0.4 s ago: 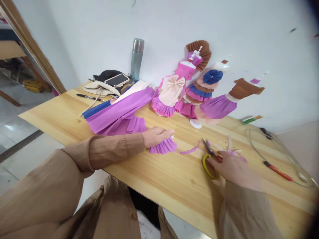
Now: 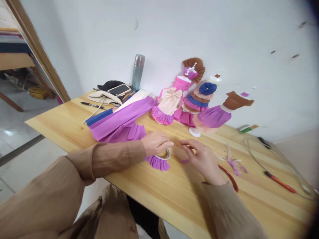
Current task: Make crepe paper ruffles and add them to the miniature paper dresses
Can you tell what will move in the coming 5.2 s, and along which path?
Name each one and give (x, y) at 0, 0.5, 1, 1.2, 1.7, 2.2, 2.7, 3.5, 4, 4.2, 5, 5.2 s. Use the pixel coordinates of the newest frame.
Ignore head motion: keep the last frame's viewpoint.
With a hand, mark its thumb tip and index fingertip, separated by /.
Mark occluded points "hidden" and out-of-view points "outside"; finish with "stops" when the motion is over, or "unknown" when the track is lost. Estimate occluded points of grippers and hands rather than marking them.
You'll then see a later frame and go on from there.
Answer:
white tape roll: (163, 153) (160, 149) (160, 149) (160, 149) (160, 149) (160, 149) (160, 149) (169, 139) (168, 142) (168, 144) (168, 148) (169, 148)
purple crepe paper ruffle: (158, 162) (156, 161) (156, 161) (156, 161) (156, 161) (156, 161) (156, 161) (172, 147) (175, 149) (175, 151) (178, 152) (178, 153)
left hand: (174, 144)/(166, 150) (160, 119)/(157, 131) (157, 120)/(156, 132) (157, 119)/(156, 131) (152, 117)/(154, 129) (153, 116)/(154, 129) (157, 135)/(158, 141) (163, 148)/(165, 146) (168, 154)/(161, 152) (168, 155)/(161, 153) (168, 159)/(164, 162) (170, 160)/(168, 163)
right hand: (183, 144)/(180, 143) (196, 88)/(195, 87) (184, 71)/(187, 77) (188, 70)/(192, 80) (185, 71)/(194, 81) (190, 61)/(196, 79) (176, 144)/(172, 145) (189, 150)/(183, 145) (172, 155)/(172, 150) (171, 156)/(172, 152) (174, 157)/(178, 158) (174, 157)/(176, 153)

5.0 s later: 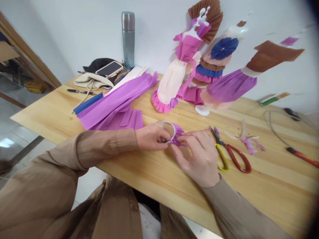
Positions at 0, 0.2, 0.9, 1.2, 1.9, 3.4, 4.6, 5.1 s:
white tape roll: (166, 132) (167, 132) (169, 136) (169, 134) (173, 129) (175, 128) (178, 132) (180, 135)
purple crepe paper ruffle: (177, 135) (178, 137) (182, 140) (181, 139) (189, 146) (170, 148) (170, 139) (168, 143)
left hand: (167, 144)/(161, 148) (168, 146)/(167, 149) (165, 146)/(164, 151) (167, 145)/(163, 150) (161, 134)/(163, 139) (161, 148)/(158, 147) (157, 134)/(158, 134) (155, 142)/(155, 138)
right hand: (173, 142)/(177, 143) (173, 142)/(175, 137) (181, 141)/(180, 145) (177, 143)/(180, 143) (194, 141)/(196, 148) (182, 137)/(179, 138) (189, 139)/(182, 140) (187, 139)/(182, 133)

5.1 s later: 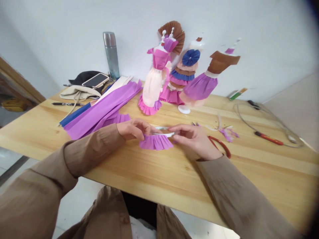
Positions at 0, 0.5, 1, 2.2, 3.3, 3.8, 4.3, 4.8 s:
scissors with red and yellow handles: (217, 144) (203, 141) (220, 141) (185, 150) (207, 154) (212, 156) (216, 167) (216, 167)
white tape roll: (162, 131) (165, 125) (165, 125) (165, 125) (165, 125) (165, 125) (165, 125) hidden
purple crepe paper ruffle: (156, 142) (157, 141) (157, 142) (160, 148) (148, 133) (147, 129) (145, 137) (143, 133)
left hand: (144, 142)/(143, 139) (141, 142)/(143, 139) (141, 143)/(143, 138) (148, 157)/(143, 151) (145, 136)/(144, 133) (142, 133)/(143, 130) (140, 141)/(138, 140) (133, 129)/(134, 128)
right hand: (172, 136)/(168, 132) (202, 146)/(204, 142) (234, 145)/(205, 139) (192, 157)/(176, 158) (206, 155)/(210, 149) (216, 157)/(221, 155) unknown

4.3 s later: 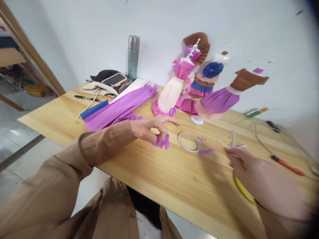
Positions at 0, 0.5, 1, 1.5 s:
purple crepe paper ruffle: (161, 141) (158, 136) (153, 131) (159, 123)
left hand: (156, 143)/(154, 142) (149, 131)/(150, 130) (148, 123)/(149, 123) (152, 117)/(151, 118)

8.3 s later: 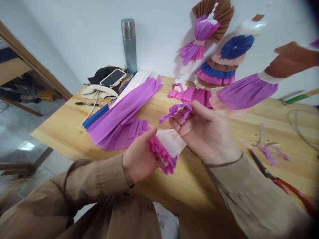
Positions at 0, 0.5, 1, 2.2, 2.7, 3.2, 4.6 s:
purple crepe paper ruffle: (177, 112) (180, 154) (191, 168) (187, 160) (182, 165) stops
pink and cream paper dress on mannequin: (168, 145) (175, 143) (177, 144) (175, 143) (175, 142) (172, 140) (178, 143)
left hand: (155, 128)/(173, 135) (165, 144)/(180, 142) (168, 149)/(180, 145) (175, 157)/(183, 147) (175, 157)/(185, 147) (179, 155)/(185, 149) (171, 152)/(176, 150)

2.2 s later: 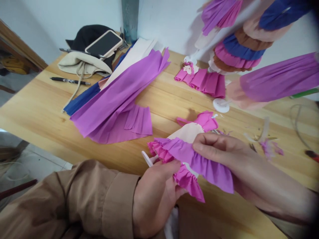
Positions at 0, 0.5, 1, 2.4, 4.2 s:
purple crepe paper ruffle: (200, 163) (194, 168) (195, 167) (190, 166) (199, 164)
left hand: (188, 160)/(193, 144) (188, 160)/(197, 146) (204, 166)/(198, 148) (181, 152)/(182, 145) (183, 152)/(195, 153)

